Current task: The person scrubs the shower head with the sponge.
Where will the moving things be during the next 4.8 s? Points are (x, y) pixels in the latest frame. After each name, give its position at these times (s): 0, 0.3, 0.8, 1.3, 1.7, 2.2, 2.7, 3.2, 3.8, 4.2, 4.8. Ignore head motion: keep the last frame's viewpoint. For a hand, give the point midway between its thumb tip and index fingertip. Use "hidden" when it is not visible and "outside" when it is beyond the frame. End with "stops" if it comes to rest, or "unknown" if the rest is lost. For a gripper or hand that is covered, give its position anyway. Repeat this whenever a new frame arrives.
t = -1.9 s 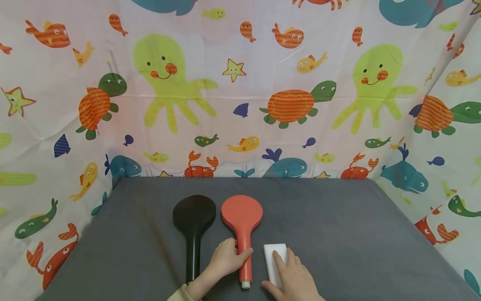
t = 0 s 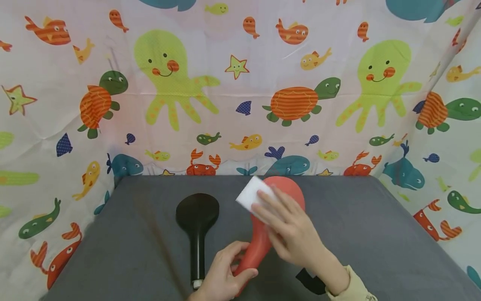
red shower head: (263, 232) (268, 227) (261, 229) (259, 213) (260, 219) (251, 213) (254, 216) (252, 214) (247, 220) (249, 219) (252, 217)
white sponge: (257, 200) (291, 179) (256, 200) (258, 216) (285, 185) (267, 212) (291, 185) (270, 204) (255, 218) (282, 186) (288, 184)
left hand: (260, 256) (259, 255) (258, 253) (253, 249) (255, 251) (251, 246) (252, 247) (251, 246) (248, 243) (246, 247) (250, 249)
right hand: (263, 216) (286, 189) (263, 217) (264, 232) (286, 201) (270, 225) (287, 197) (274, 220) (261, 231) (278, 202) (289, 195)

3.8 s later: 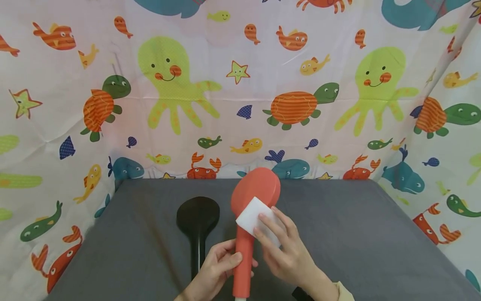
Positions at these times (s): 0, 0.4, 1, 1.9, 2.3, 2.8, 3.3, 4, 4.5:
red shower head: (248, 222) (251, 222) (253, 220) (261, 226) (259, 222) (265, 230) (259, 221) (262, 225) (255, 227)
white sponge: (257, 220) (284, 188) (290, 187) (301, 187) (308, 197) (306, 192) (306, 193) (305, 193) (275, 203)
left hand: (249, 246) (248, 250) (252, 251) (254, 252) (252, 249) (253, 254) (243, 246) (240, 240) (236, 238)
right hand: (262, 233) (279, 204) (291, 197) (302, 189) (311, 196) (309, 192) (310, 193) (306, 191) (278, 216)

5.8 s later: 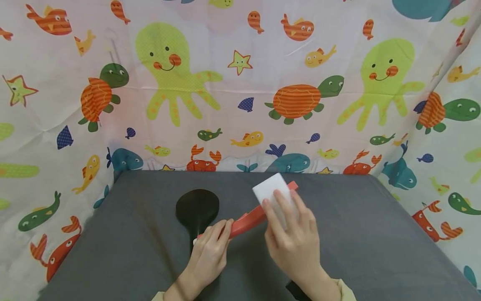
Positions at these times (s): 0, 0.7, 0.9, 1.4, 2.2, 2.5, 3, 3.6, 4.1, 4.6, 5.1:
red shower head: (253, 217) (255, 215) (252, 216) (255, 218) (248, 202) (250, 203) (252, 223) (249, 219) (247, 217) (255, 226) (248, 218)
white sponge: (274, 196) (299, 188) (271, 202) (285, 190) (290, 201) (286, 200) (263, 196) (260, 205) (281, 190) (257, 187) (258, 209)
left hand: (234, 229) (232, 227) (232, 227) (233, 228) (239, 228) (241, 232) (252, 244) (247, 242) (244, 239) (252, 245) (246, 238)
right hand: (269, 212) (287, 200) (269, 217) (283, 202) (297, 197) (287, 203) (263, 208) (262, 211) (277, 195) (258, 196) (259, 214)

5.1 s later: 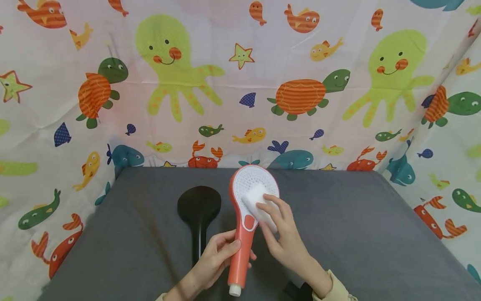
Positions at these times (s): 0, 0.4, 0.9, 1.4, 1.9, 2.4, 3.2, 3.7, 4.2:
red shower head: (250, 217) (256, 220) (255, 222) (254, 219) (245, 209) (232, 198) (231, 199) (219, 198) (226, 204)
white sponge: (260, 207) (275, 178) (260, 201) (287, 190) (248, 215) (238, 227) (244, 218) (237, 262) (247, 222)
left hand: (248, 236) (249, 240) (253, 244) (250, 238) (243, 231) (230, 223) (237, 226) (230, 220) (236, 227)
right hand: (261, 212) (270, 187) (260, 210) (283, 195) (250, 227) (241, 240) (246, 234) (247, 273) (248, 229)

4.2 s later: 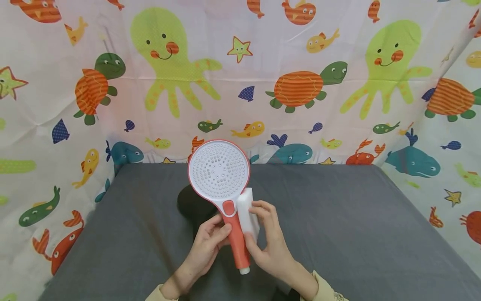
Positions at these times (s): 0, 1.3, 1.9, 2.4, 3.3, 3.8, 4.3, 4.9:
red shower head: (226, 197) (235, 205) (221, 202) (232, 206) (229, 200) (215, 194) (227, 198) (223, 198)
white sponge: (247, 214) (255, 232) (244, 244) (248, 216) (244, 208) (232, 257) (243, 210) (238, 223)
left hand: (237, 219) (244, 226) (234, 216) (241, 221) (239, 217) (228, 208) (237, 216) (233, 215)
right hand: (249, 221) (258, 228) (246, 252) (246, 221) (243, 222) (236, 267) (243, 223) (238, 235)

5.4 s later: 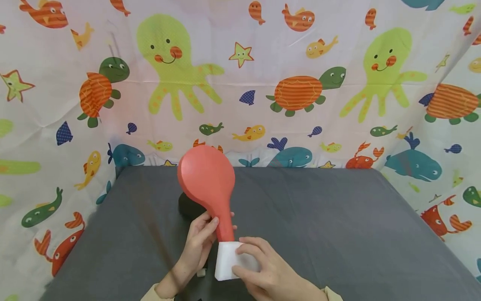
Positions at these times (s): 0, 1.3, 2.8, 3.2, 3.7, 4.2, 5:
red shower head: (216, 200) (228, 199) (241, 211) (233, 206) (229, 205) (213, 196) (213, 200)
white sponge: (234, 261) (245, 215) (267, 215) (250, 248) (249, 227) (242, 243) (243, 261)
left hand: (227, 212) (238, 215) (248, 229) (239, 221) (237, 217) (225, 208) (225, 209)
right hand: (240, 270) (245, 224) (271, 208) (250, 236) (248, 223) (240, 251) (240, 269)

